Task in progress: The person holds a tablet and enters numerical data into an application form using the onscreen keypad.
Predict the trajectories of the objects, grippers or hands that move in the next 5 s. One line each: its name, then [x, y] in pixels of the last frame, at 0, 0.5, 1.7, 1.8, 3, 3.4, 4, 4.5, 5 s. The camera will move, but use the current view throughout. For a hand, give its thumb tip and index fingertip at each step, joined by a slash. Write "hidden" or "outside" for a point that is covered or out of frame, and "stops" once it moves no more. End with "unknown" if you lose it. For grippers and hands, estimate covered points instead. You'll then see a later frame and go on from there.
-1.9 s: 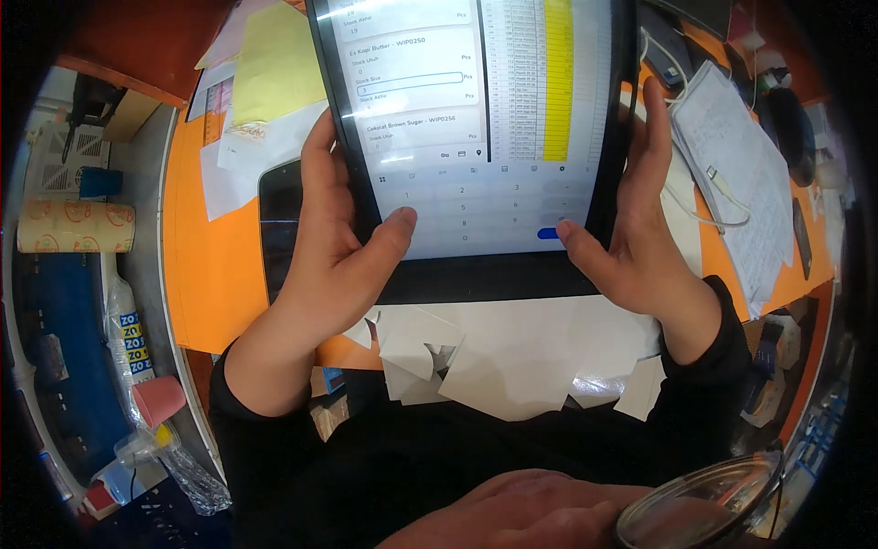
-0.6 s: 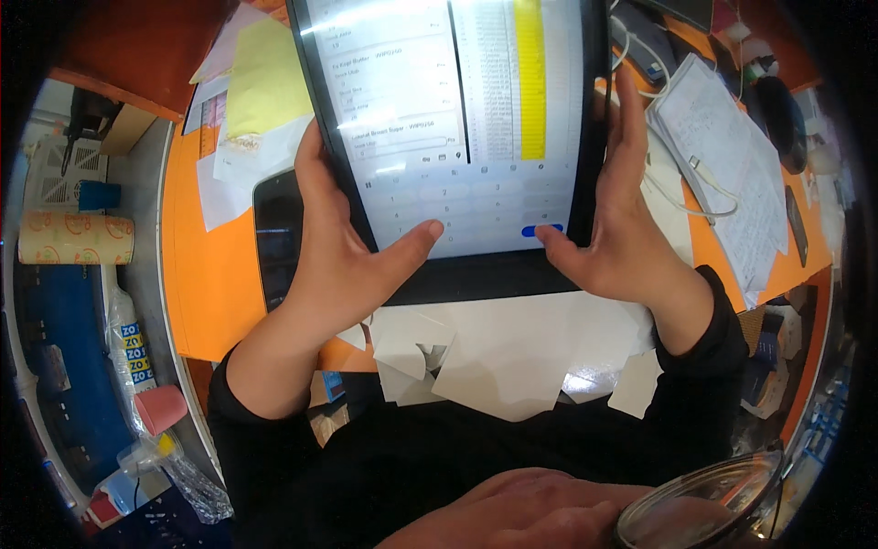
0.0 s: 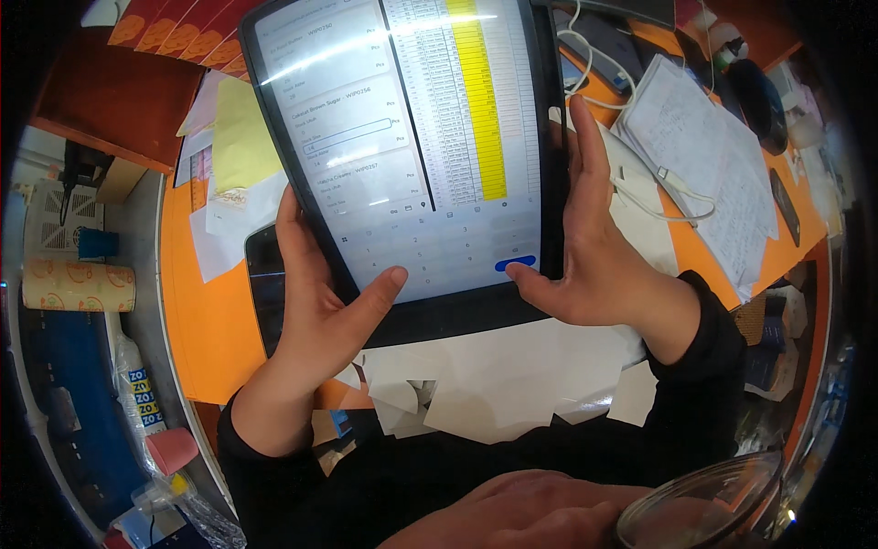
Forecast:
left hand: [400, 272]/[307, 174] [391, 272]/[306, 173] [387, 271]/[307, 173] [386, 271]/[308, 173] [428, 277]/[316, 164] [426, 278]/[314, 166] [402, 247]/[316, 169] [428, 276]/[316, 166] [419, 278]/[310, 167]
right hand: [531, 260]/[578, 105] [533, 257]/[581, 106] [530, 261]/[579, 106] [529, 261]/[578, 106] [537, 252]/[582, 103] [542, 237]/[577, 108] [534, 242]/[575, 104] [534, 250]/[577, 105] [533, 251]/[571, 107]

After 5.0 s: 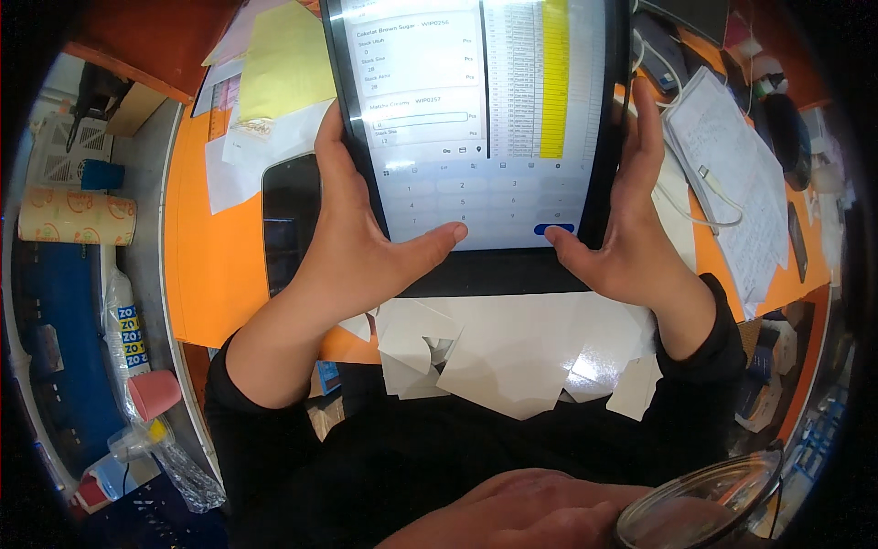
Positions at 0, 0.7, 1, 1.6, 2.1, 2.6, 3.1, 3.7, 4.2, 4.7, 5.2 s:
left hand: [454, 227]/[359, 92] [369, 97]/[355, 72] [378, 70]/[369, 76] [389, 107]/[371, 78] [441, 221]/[317, 74] [443, 217]/[318, 69] [437, 220]/[321, 68] [437, 223]/[329, 73] [439, 221]/[335, 70] [438, 223]/[335, 71] [428, 216]/[333, 69]

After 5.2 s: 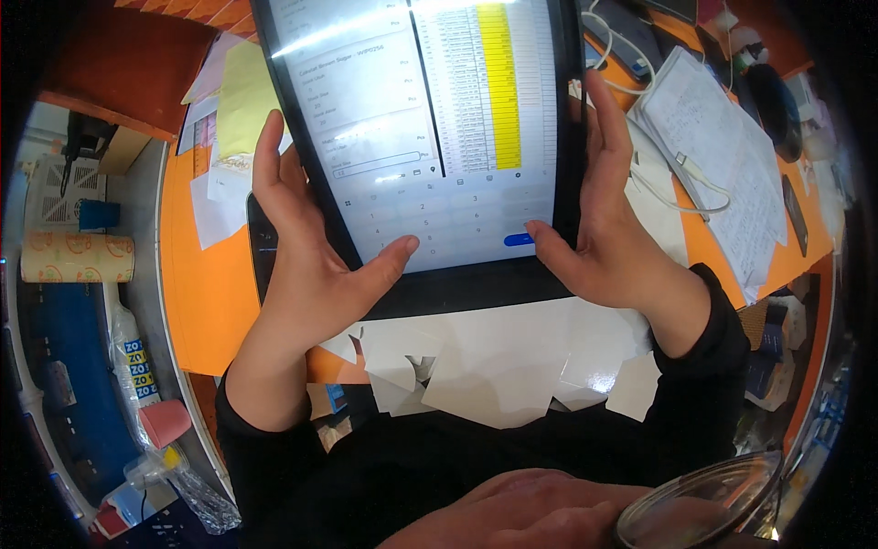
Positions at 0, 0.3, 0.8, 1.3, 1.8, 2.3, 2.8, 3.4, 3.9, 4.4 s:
left hand: [399, 239]/[283, 112] [408, 241]/[289, 112] [368, 241]/[288, 114] [367, 234]/[279, 116] [371, 233]/[280, 118] [391, 214]/[285, 116] [402, 216]/[279, 119] [401, 216]/[282, 114] [394, 217]/[275, 115] [391, 216]/[275, 116]
right hand: [545, 221]/[598, 85] [508, 202]/[589, 67] [531, 209]/[606, 68] [542, 233]/[607, 70] [536, 222]/[596, 70] [538, 224]/[599, 72] [539, 230]/[593, 76] stops

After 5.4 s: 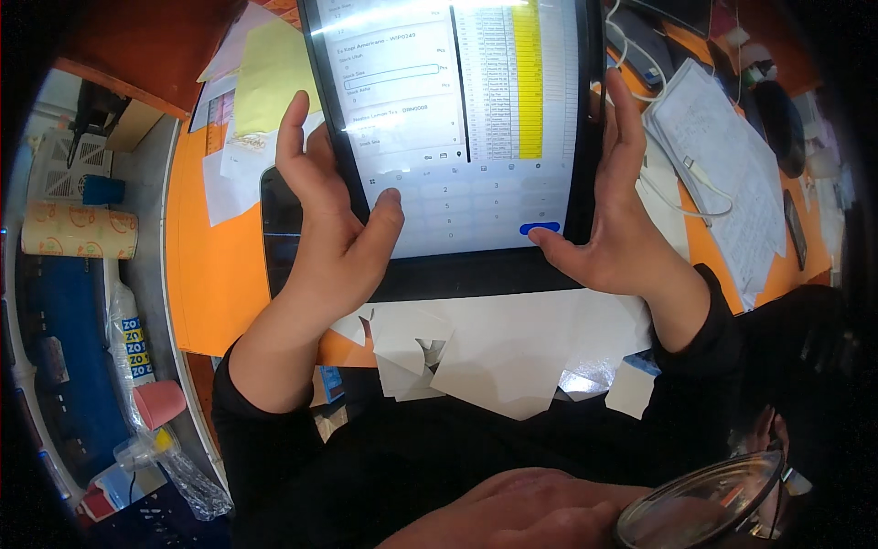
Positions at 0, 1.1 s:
left hand: [392, 197]/[307, 93] [370, 95]/[290, 12]

